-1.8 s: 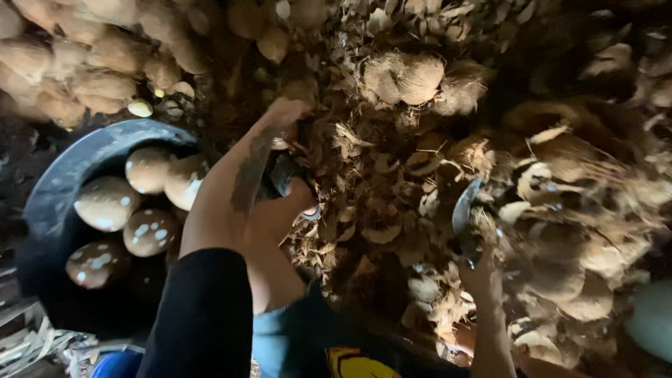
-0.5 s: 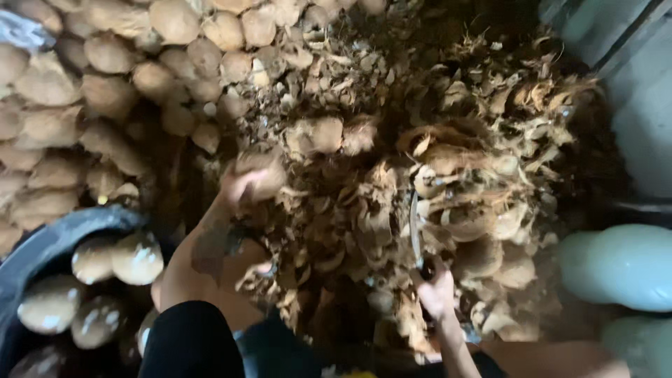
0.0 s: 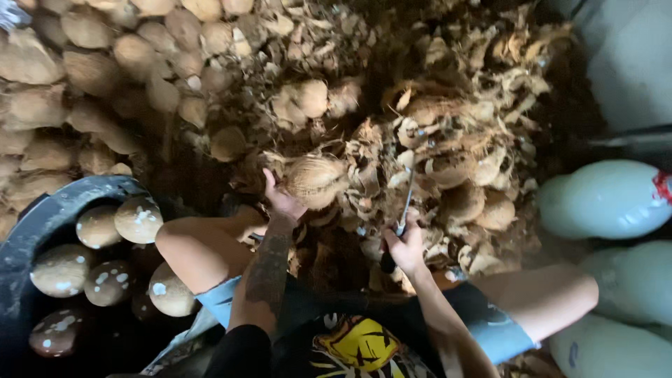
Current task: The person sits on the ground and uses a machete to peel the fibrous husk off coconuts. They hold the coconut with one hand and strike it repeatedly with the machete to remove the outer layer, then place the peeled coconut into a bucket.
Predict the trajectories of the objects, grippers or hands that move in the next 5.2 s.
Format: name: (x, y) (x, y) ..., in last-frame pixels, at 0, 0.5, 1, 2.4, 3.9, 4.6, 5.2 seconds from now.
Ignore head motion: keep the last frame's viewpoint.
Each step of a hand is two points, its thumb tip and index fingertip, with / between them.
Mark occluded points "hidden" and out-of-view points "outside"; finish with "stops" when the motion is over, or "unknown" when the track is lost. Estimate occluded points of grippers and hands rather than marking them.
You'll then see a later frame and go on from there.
brown coconut: (314, 181) (325, 196) (330, 202) (324, 200) (346, 194) (351, 219) (361, 204)
curved machete with black handle: (405, 208) (500, 220) (369, 216) (357, 220) hidden hidden (378, 192)
clump of brown husk fibre: hidden hidden hidden hidden hidden (377, 156) (447, 143)
left hand: (266, 172)/(296, 158) (294, 180)/(318, 175) (302, 183)/(307, 199) (314, 198)/(299, 196) (340, 187)/(349, 180) (351, 199)/(352, 204) (336, 200)/(365, 192)
right hand: (384, 233)/(389, 227) (387, 239)/(387, 248) (357, 247)/(357, 260) (352, 251)/(356, 256) (345, 192)/(364, 191) (425, 126)/(388, 170) (497, 145)/(454, 140)

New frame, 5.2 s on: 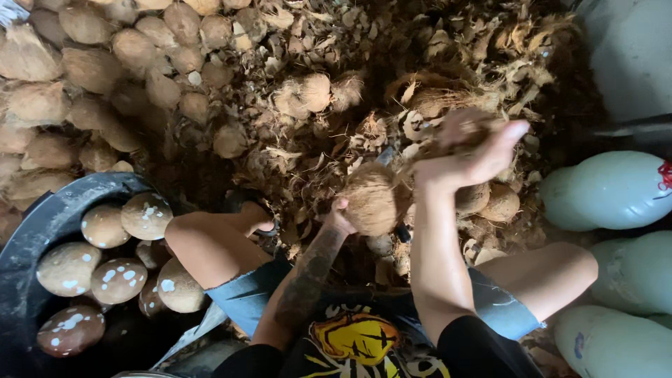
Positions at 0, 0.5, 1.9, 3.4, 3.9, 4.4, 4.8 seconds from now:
brown coconut: (371, 200) (351, 222) (353, 214) (324, 201) (325, 200) stops
curved machete with black handle: (391, 184) (391, 184) (391, 184) (382, 187) (485, 236) (420, 277) (385, 226)
clump of brown husk fibre: (465, 134) (458, 136) (506, 56) hidden hidden hidden hidden
left hand: (345, 196)/(375, 188) (340, 206)/(389, 188) (328, 201)/(350, 199) (299, 177)/(327, 170) (304, 183)/(325, 180) (301, 182)/(324, 176) (309, 181)/(322, 179)
right hand: (518, 135)/(472, 131) (419, 135)/(400, 146) (566, 30)/(585, 47) (375, 228)/(399, 199) (391, 251)/(388, 253) (372, 250)/(375, 264) (373, 263)/(374, 269)

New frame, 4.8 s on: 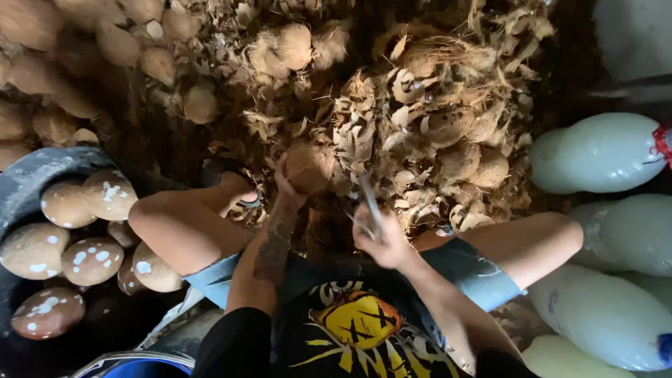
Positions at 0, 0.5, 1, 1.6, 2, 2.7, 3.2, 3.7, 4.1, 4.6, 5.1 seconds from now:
curved machete with black handle: (369, 200) (359, 192) (367, 204) (405, 271) (355, 176) (418, 202) (383, 199) (372, 195) (356, 188) (362, 190) (354, 195)
left hand: (287, 151)/(301, 148) (287, 151)/(307, 147) (305, 152)/(316, 153) (317, 168)/(303, 144) (282, 151)/(306, 148) (288, 151)/(307, 144) (285, 155)/(305, 150) (280, 157)/(303, 150) (294, 148)/(302, 152) (287, 152)/(303, 151) (304, 149)/(316, 155)
right hand: (357, 237)/(357, 244) (366, 227)/(367, 224) (356, 241)/(358, 246) (352, 232)/(351, 234) (358, 232)/(362, 229) (364, 235)/(369, 226) (366, 239)/(368, 236) (367, 233)/(364, 230) (360, 237)/(363, 240) (361, 228)/(366, 241) (354, 238)/(363, 234)

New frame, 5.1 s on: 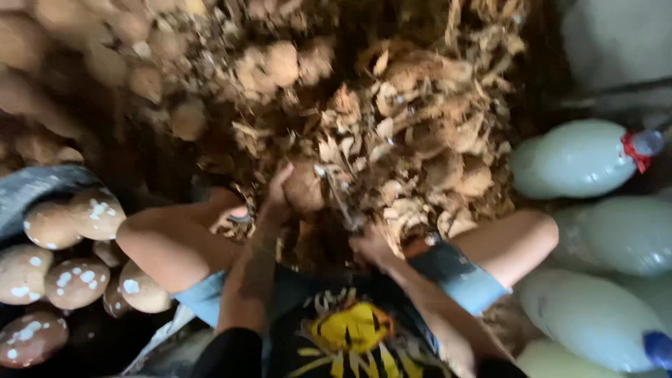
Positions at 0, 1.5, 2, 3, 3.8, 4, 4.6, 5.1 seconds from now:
brown coconut: (304, 185) (303, 179) (294, 170) (297, 173) (298, 179) (299, 172) (295, 177) (291, 173)
curved machete with black handle: (342, 202) (344, 204) (365, 178) (353, 193) (325, 202) (350, 194) (350, 182) (358, 191)
left hand: (292, 158)/(304, 164) (282, 163)/(295, 159) (268, 158)/(287, 148) (267, 158)/(273, 152) (275, 157)/(296, 154) (285, 155)/(293, 154) (272, 155)/(290, 152) (265, 161)/(282, 154)
right hand: (344, 244)/(352, 240) (349, 247)/(352, 247) (357, 227)/(355, 237) (345, 236)/(351, 231) (345, 247)/(350, 233) (347, 257)/(350, 259) (349, 234)/(351, 237) (342, 217)/(340, 222)

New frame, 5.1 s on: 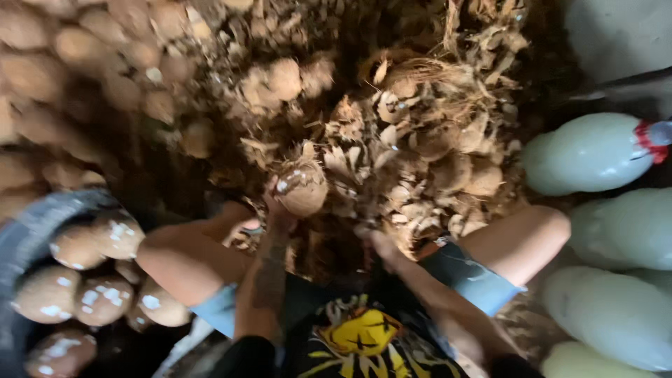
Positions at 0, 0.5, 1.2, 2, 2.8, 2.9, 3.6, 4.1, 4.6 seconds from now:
brown coconut: (300, 188) (307, 194) (303, 183) (306, 190) (311, 202) (309, 198) (310, 206) (305, 189) (307, 183)
curved machete with black handle: (368, 202) (339, 204) (360, 197) (370, 209) (435, 284) (342, 212) (352, 215) (361, 214) (354, 195)
left hand: (275, 177)/(291, 169) (291, 174)/(309, 172) (279, 170)/(302, 168) (274, 169)/(297, 166) (305, 175)/(313, 179) (305, 172)/(313, 179) (307, 176)/(308, 181) (306, 169)/(304, 167) (280, 175)/(299, 170)
right hand: (352, 228)/(351, 233) (350, 250)/(351, 219) (351, 232)/(356, 237) (362, 244)/(361, 240) (361, 254)/(362, 242) (349, 249)/(352, 231) (363, 254)/(366, 260) (353, 276)/(360, 278) (358, 244)/(363, 256)

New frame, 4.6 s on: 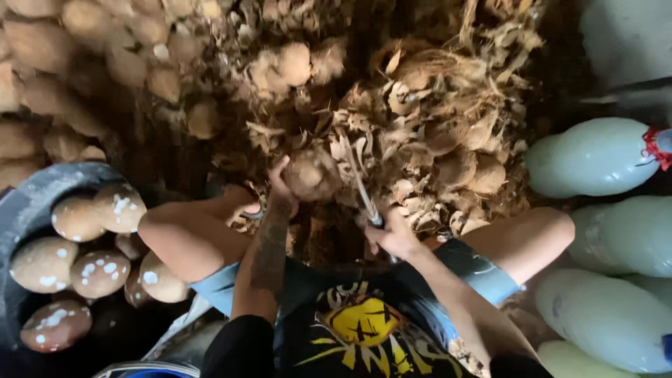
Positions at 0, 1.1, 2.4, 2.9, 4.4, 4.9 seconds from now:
brown coconut: (312, 174) (311, 180) (310, 171) (310, 166) (313, 181) (316, 189)
curved machete with black handle: (361, 187) (346, 195) (356, 215) (367, 189) (440, 218) (382, 177)
left hand: (286, 164)/(305, 161) (292, 161)/(311, 162) (298, 165)/(305, 161) (270, 152)/(300, 150) (295, 161)/(307, 182) (304, 159)/(320, 167)
right hand: (362, 236)/(366, 247) (352, 227)/(353, 225) (351, 285)/(360, 288) (365, 232)/(366, 227) (363, 233)/(365, 228) (369, 228)/(369, 233)

